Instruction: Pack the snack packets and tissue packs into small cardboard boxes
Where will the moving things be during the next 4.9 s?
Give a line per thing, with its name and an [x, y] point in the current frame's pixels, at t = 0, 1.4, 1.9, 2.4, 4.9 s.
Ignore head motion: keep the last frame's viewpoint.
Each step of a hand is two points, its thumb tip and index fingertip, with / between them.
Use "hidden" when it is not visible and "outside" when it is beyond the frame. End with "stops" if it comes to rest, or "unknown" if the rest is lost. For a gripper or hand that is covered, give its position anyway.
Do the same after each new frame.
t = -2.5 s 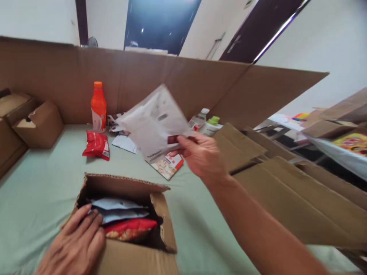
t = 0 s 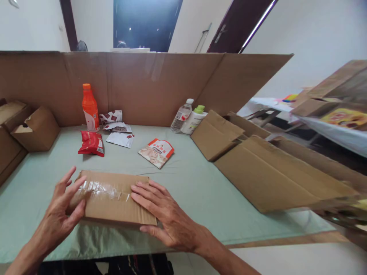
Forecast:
small taped cardboard box: [114, 199] [16, 168] stops
small cardboard box with torn flaps: [275, 174] [275, 174] [275, 174] [216, 197] hidden
red snack bag: [92, 144] [92, 144] [92, 144] [92, 144] [137, 168]
left hand: [81, 198]/[87, 179] [36, 193]/outside unknown
right hand: [139, 232]/[128, 196] [99, 206]/[95, 199] [215, 151]/[216, 136] [234, 200]/[228, 201] [135, 160]/[137, 161]

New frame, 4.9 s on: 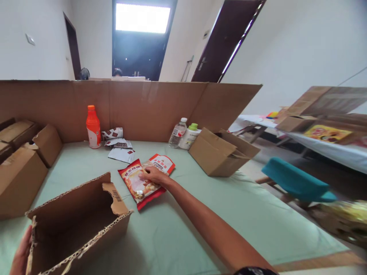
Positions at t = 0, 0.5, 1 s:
red snack bag: [140, 184] [137, 192] hidden
right hand: [138, 176]/[141, 177] [134, 187]/[132, 181] unknown

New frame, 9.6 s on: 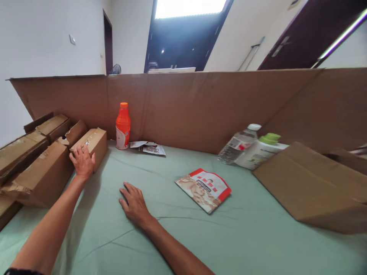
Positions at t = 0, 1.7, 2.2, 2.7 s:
small cardboard box with torn flaps: [91, 149] [88, 140] stops
small cardboard box with notched flaps: [313, 187] outside [142, 263] [134, 250]
left hand: [93, 154]/[88, 146] outside outside/[90, 223] outside/[73, 231]
right hand: [122, 201]/[118, 193] outside outside [200, 261]/[186, 269]

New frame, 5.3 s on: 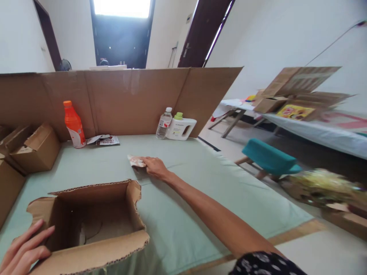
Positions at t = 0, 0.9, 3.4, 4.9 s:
red and white flat snack pouch: [138, 161] [120, 210] [104, 229] [104, 229]
white packet with brown squares: [97, 139] [97, 139] [97, 186] [97, 220]
white packet with brown squares: [110, 141] [110, 141] [110, 141] [119, 135]
right hand: [145, 165]/[139, 160] [116, 205]/[117, 217] [105, 187]/[103, 198] [122, 138]/[118, 144]

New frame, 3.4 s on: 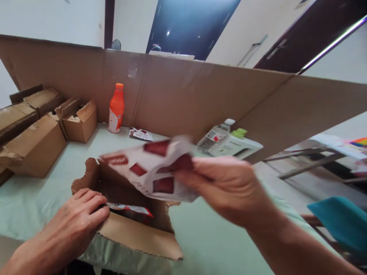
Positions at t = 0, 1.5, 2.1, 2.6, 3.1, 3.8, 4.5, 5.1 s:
small cardboard box with notched flaps: [129, 210] hidden [126, 209] [126, 205] [124, 196] [131, 191] [132, 195] [131, 197]
white packet with brown squares: [150, 168] [122, 196] [122, 196] [122, 196] [122, 196] [122, 196] hidden hidden
white packet with brown squares: [141, 134] [165, 126] [123, 191] [116, 189] [127, 188] [127, 188] hidden hidden
right hand: [171, 173]/[163, 182] [168, 130]/[159, 136] [142, 203]/[139, 201] [126, 200]/[122, 202] [190, 195]/[176, 191] [170, 178]/[155, 170] [156, 193]/[153, 170] [146, 226]/[140, 192]

